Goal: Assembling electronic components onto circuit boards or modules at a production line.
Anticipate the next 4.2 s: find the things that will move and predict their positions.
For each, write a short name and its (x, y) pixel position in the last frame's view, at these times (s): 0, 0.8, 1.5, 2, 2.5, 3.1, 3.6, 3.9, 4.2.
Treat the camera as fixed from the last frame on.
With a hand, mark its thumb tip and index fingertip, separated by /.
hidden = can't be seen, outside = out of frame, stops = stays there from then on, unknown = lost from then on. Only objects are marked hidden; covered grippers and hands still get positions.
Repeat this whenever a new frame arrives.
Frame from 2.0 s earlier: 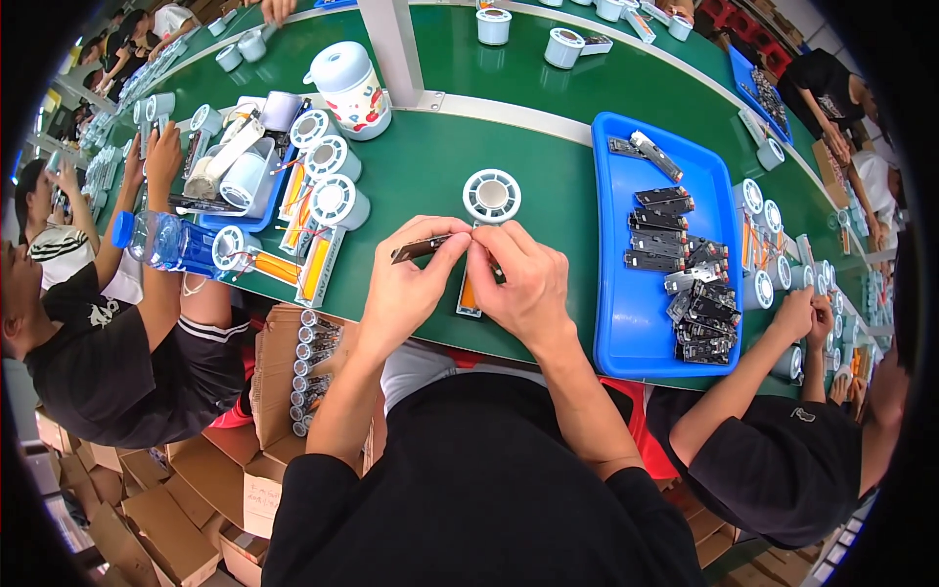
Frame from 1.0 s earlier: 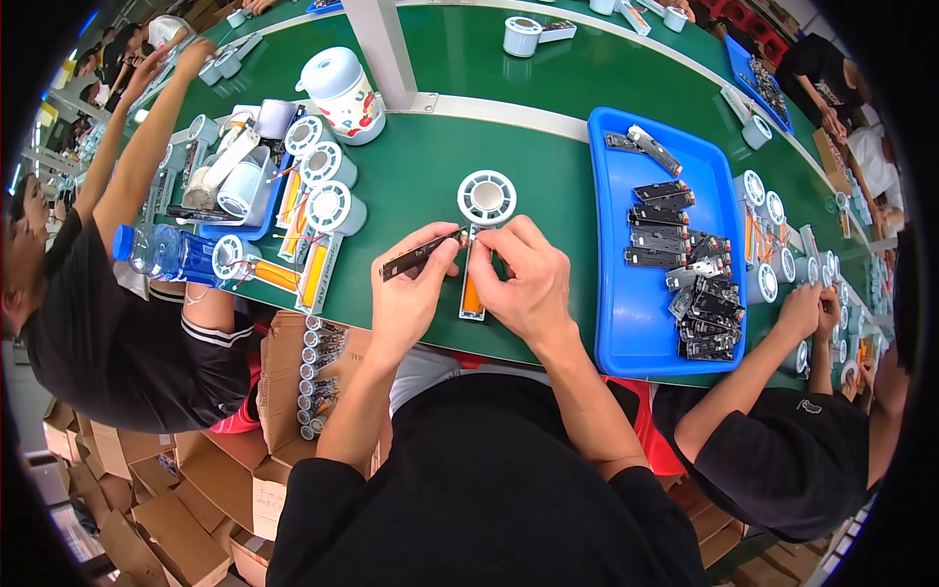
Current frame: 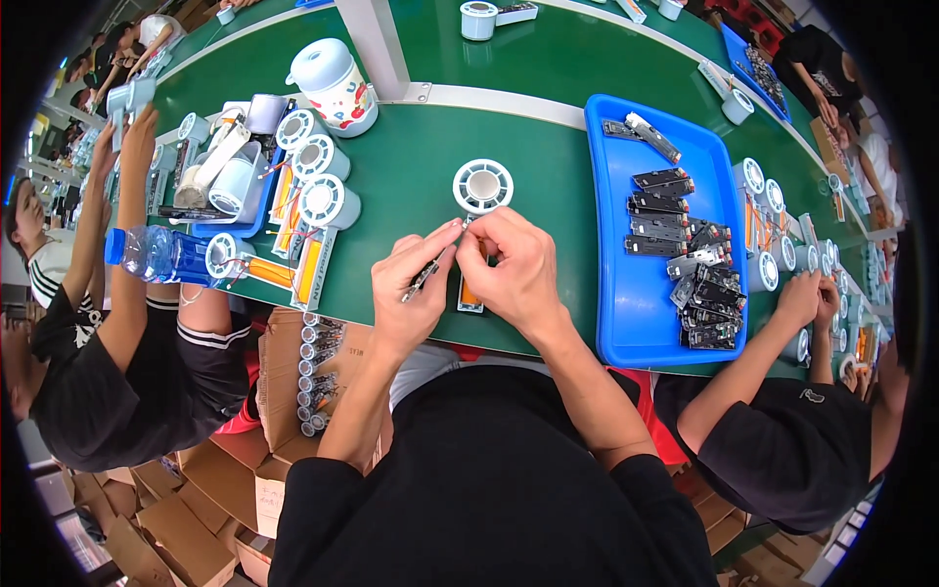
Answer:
narrow black circuit board: (427, 271) (414, 267) (414, 260) (414, 248) (419, 252) (429, 265) (431, 273) (426, 273) (424, 261)
left hand: (446, 253)/(458, 230) (442, 252)/(444, 226) (442, 246)/(447, 230) (439, 245)/(439, 221) (445, 246)/(450, 225) (455, 252)/(458, 228) (454, 256)/(460, 230) (450, 256)/(458, 230) (445, 254)/(451, 229)

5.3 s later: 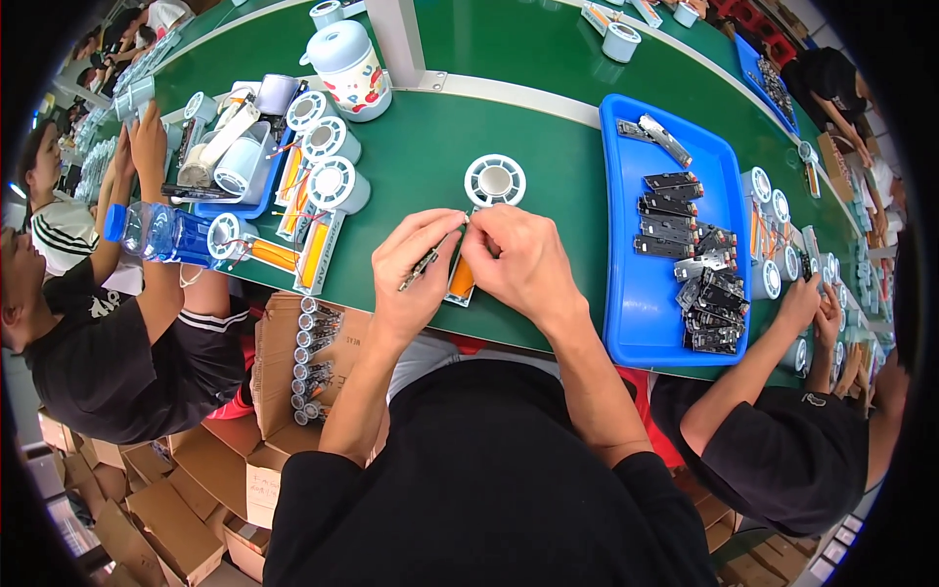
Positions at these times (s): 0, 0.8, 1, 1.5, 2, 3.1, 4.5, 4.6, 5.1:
light blue handheld fan body with orange battery: (487, 207) (487, 207) (487, 207) (482, 219) (494, 229) (481, 225) (486, 237) (488, 239) (493, 245)
narrow black circuit board: (425, 261) (424, 259) (424, 258) (481, 259) (510, 272) (521, 262) (516, 268) (514, 264) (513, 259)
left hand: (452, 241)/(462, 219) (448, 245)/(458, 224) (449, 242)/(459, 220) (483, 226)/(511, 183) (498, 233)/(505, 214) (467, 238)/(477, 223) (466, 232)/(480, 214) (465, 233)/(477, 218) (465, 236)/(481, 222)
right hand: (480, 237)/(486, 243) (474, 242)/(480, 243) (474, 236)/(481, 236) (486, 267)/(491, 216) (502, 266)/(515, 235) (507, 271)/(521, 238) (505, 269)/(514, 236) (507, 272)/(515, 238) (509, 274)/(523, 238)

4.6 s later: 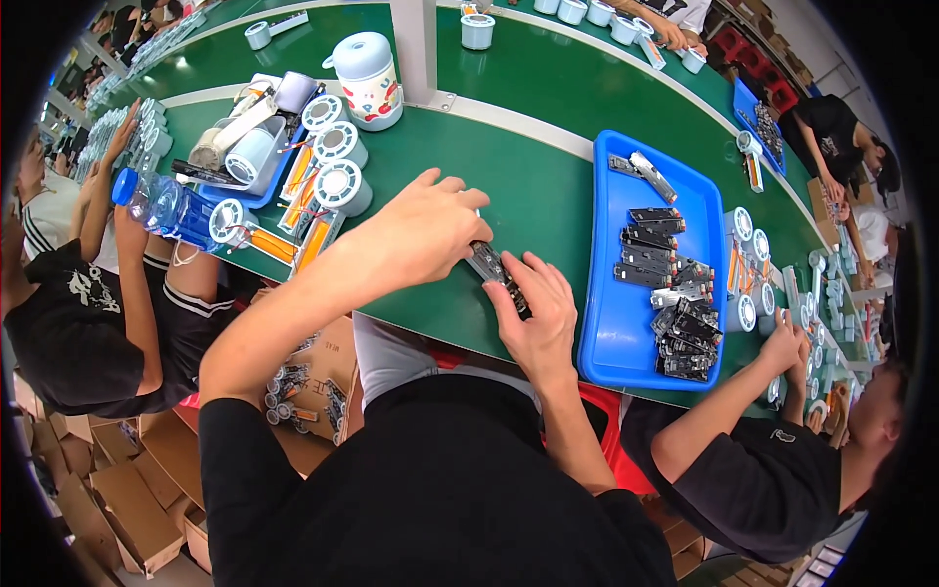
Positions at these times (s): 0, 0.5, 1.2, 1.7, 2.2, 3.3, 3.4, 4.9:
light blue handheld fan body with orange battery: (478, 254) (483, 259) (472, 255) (463, 236) (533, 38) (500, 39) (500, 39) hidden
narrow black circuit board: (500, 279) (500, 274) (487, 267) (481, 269) (537, 50) (502, 58) (502, 58) hidden
light blue handheld fan body with orange battery: (750, 154) (750, 154) (750, 154) (750, 154) (750, 154) (682, 101) (681, 99) (498, 238)
left hand: (457, 248)/(469, 234) (457, 250)/(473, 239) (443, 254)/(457, 243) (482, 203)/(499, 186) (511, 181)/(504, 184) (500, 174)/(499, 175) (497, 174)/(496, 175) (519, 419)/(530, 404)
right hand: (492, 288)/(503, 257) (494, 290)/(510, 257) (486, 275)/(488, 250) (490, 263)/(497, 258) (544, 64)/(554, 67) (704, 118)/(704, 133) (701, 111)/(704, 129) (536, 266)/(552, 223)

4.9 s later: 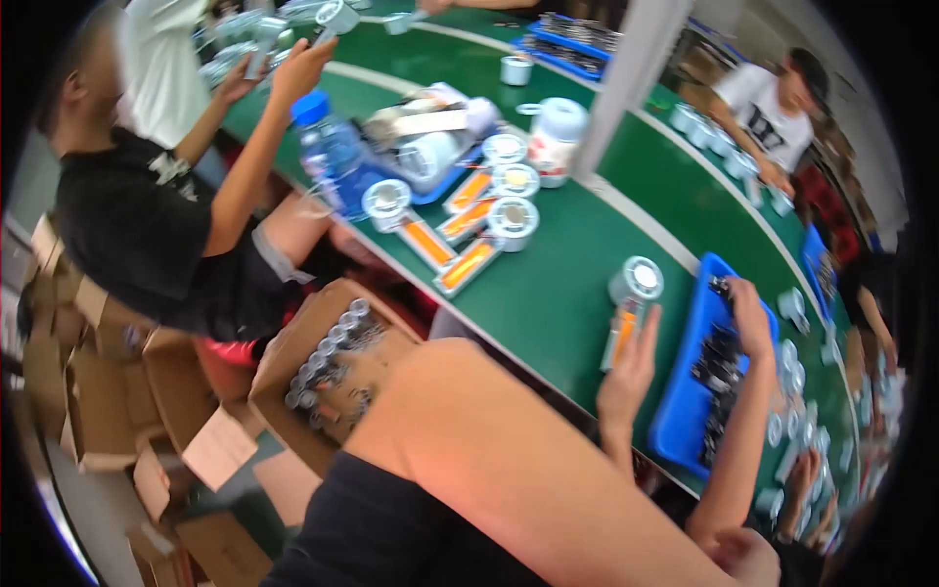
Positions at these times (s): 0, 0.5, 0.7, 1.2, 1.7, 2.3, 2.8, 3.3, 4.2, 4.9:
light blue handheld fan body with orange battery: (632, 301) (619, 300) (604, 287) (605, 287) (617, 300) (614, 294) stops
narrow black circuit board: hidden hidden hidden (704, 345) (664, 282) (546, 288) (559, 301) (573, 288) (567, 302) (554, 286)
left hand: (629, 440)/(638, 430) (680, 450)/(673, 452) (680, 345)/(675, 340) (686, 340)/(685, 338) (626, 259)/(648, 256) (548, 295)/(558, 283) (562, 304)/(576, 295) (584, 309)/(592, 302) (579, 312)/(587, 302) (574, 299)/(582, 284)
right hand: (630, 337)/(647, 304) (597, 328)/(615, 303) (572, 324)/(596, 297) (565, 328)/(595, 298) (603, 335)/(613, 305) (601, 319)/(614, 303) (600, 316)/(606, 308) (597, 315)/(601, 304) (595, 315)/(596, 310) (593, 315)/(593, 314)

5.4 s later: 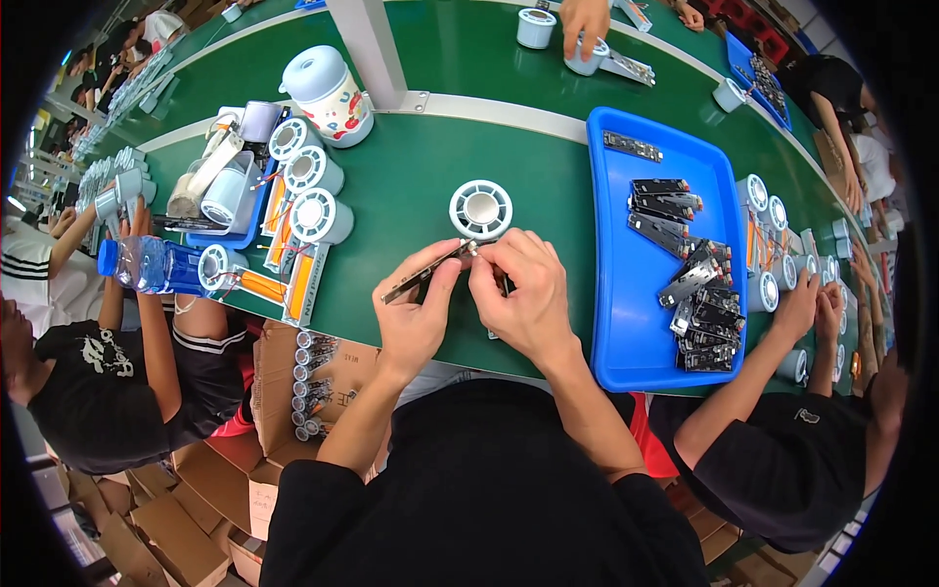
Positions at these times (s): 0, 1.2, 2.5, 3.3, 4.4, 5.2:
narrow black circuit board: (425, 273) (427, 279) (430, 267) (433, 272) (411, 296) (418, 286)
right hand: (481, 265)/(479, 270) (477, 262)/(480, 274) (503, 303)/(485, 273) (494, 304)/(472, 290) (468, 273)/(465, 269) (479, 273)/(481, 277)

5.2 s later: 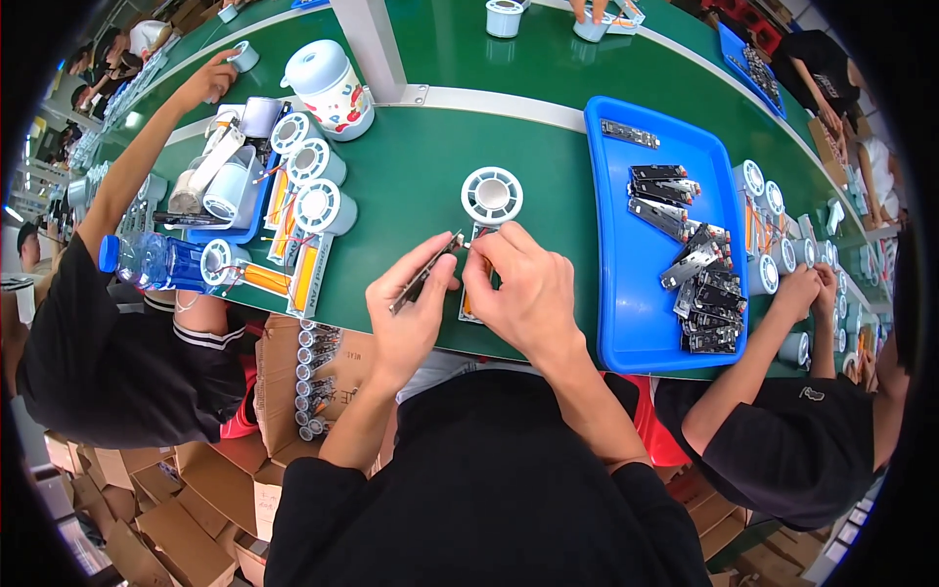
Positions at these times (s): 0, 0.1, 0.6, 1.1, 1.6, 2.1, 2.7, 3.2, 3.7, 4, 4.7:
narrow black circuit board: (424, 274) (429, 278) (428, 293) (424, 296) (421, 266) (422, 277) (415, 269) (417, 264) (420, 267) (431, 277) (497, 269)
left hand: (451, 272)/(448, 239) (455, 271)/(454, 238) (453, 276)/(462, 244) (447, 279)/(457, 246) (438, 258)/(442, 227) (442, 261)/(452, 239) (451, 254)/(454, 242) (450, 257)/(454, 238) (451, 263)/(451, 233) (456, 270)/(458, 234) (497, 276)/(499, 237)
right hand: (484, 260)/(486, 264) (484, 259)/(485, 261) (486, 258)/(487, 260) (478, 257)/(480, 263) (497, 274)/(476, 249) (475, 259)/(464, 246) (470, 245)/(469, 242) (470, 253)/(470, 249) (478, 255)/(480, 253) (483, 256)/(486, 256) (519, 239)/(512, 236)

